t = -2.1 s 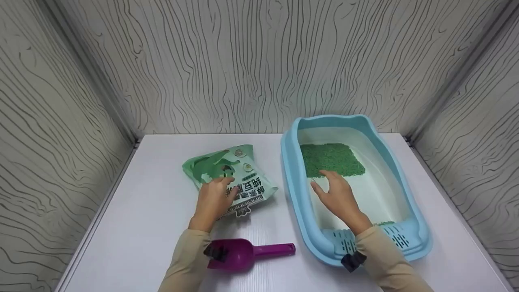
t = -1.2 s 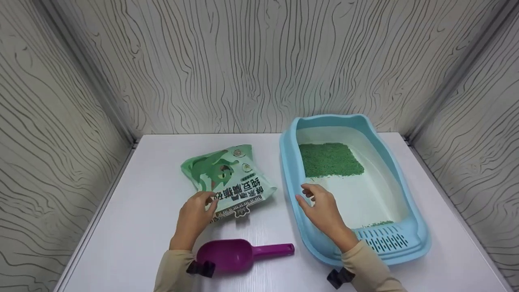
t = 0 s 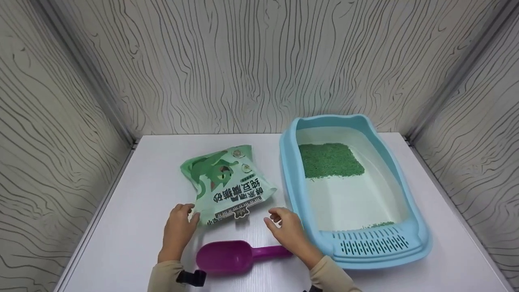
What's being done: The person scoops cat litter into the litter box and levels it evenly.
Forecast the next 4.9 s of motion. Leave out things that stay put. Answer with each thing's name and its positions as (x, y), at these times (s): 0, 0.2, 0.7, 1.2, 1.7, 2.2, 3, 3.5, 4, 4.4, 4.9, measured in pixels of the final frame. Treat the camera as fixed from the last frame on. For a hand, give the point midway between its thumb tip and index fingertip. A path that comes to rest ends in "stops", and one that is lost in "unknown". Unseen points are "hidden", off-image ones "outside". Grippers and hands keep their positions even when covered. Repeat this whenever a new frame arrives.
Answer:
metal bag clip: (239, 208) (239, 208) (239, 208) (239, 208) (239, 208) (239, 208) (239, 208) (240, 209) (242, 214) (247, 217) (252, 218)
right hand: (272, 223) (269, 225) (264, 227) (261, 226) (257, 224) (253, 222) (251, 221) (252, 223) (254, 228) (260, 231) (264, 229)

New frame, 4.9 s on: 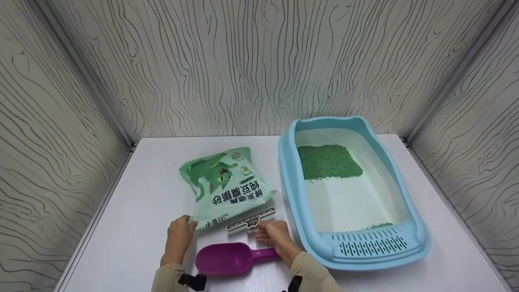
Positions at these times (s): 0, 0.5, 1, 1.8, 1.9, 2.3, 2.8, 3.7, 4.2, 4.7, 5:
left hand: (200, 228) (200, 228) (200, 228) (200, 228) (200, 228) (200, 228) (200, 228) (212, 218) (224, 215) (229, 218) (232, 222)
right hand: (263, 231) (267, 233) (270, 234) (273, 237) (274, 237) (275, 237) (274, 232) (266, 228) (259, 225) (255, 220) (252, 219)

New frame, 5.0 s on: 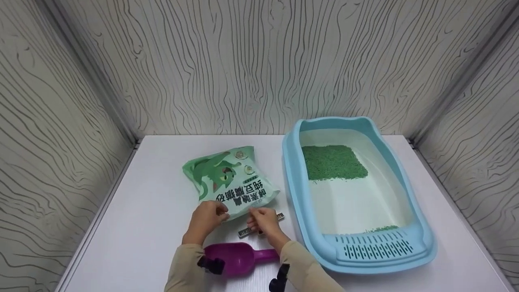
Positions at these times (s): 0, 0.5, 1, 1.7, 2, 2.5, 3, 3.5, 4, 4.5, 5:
left hand: (234, 222) (234, 223) (235, 225) (231, 217) (230, 212) (232, 207) (232, 211) stops
right hand: (255, 219) (255, 224) (257, 230) (260, 234) (260, 235) (260, 237) (259, 239) (263, 239) (265, 247) (271, 252) (275, 260)

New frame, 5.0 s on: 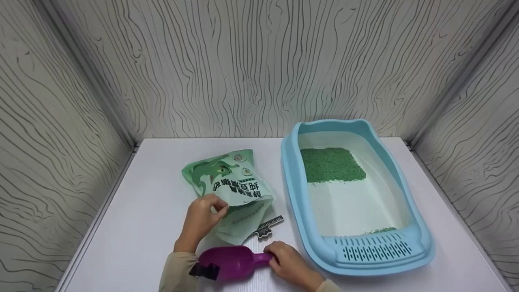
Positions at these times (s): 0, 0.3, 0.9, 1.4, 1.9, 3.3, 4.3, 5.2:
purple plastic scoop: (241, 262) (241, 263) (242, 264) (242, 263) (247, 262) (261, 240) (259, 230) (247, 216)
right hand: (274, 262) (276, 267) (277, 268) (279, 269) (285, 283) (296, 273) (281, 251) (264, 237)

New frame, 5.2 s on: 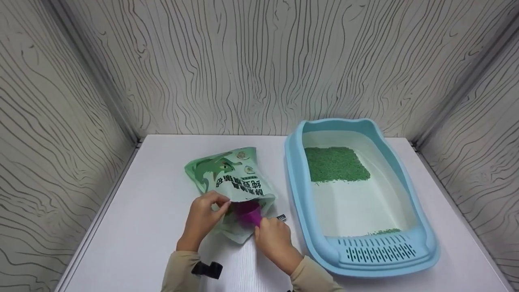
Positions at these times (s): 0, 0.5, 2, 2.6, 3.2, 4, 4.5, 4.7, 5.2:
purple plastic scoop: (250, 214) (246, 210) (248, 205) (248, 206) (250, 213) (254, 219) (256, 222) (257, 223) (258, 226)
left hand: (235, 210) (236, 208) (236, 201) stops
right hand: (266, 236) (260, 230) (265, 232) (266, 234) (270, 243) (276, 248) (278, 252) (279, 255) (282, 258)

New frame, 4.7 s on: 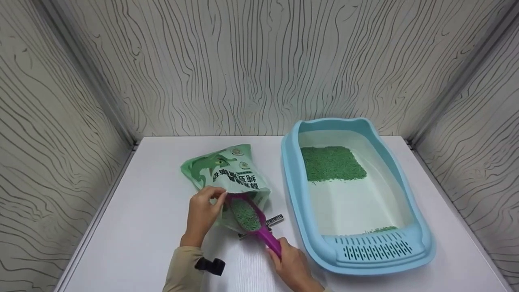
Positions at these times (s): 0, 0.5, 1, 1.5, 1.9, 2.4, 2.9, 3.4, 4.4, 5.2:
purple plastic scoop: (255, 224) (256, 226) (258, 228) (264, 233) (267, 234) (277, 230) (287, 223) (300, 213) (327, 201) (339, 198)
right hand: (277, 255) (280, 258) (285, 260) (294, 266) (299, 265) (309, 262) (322, 256) (335, 247) (361, 237) (372, 233)

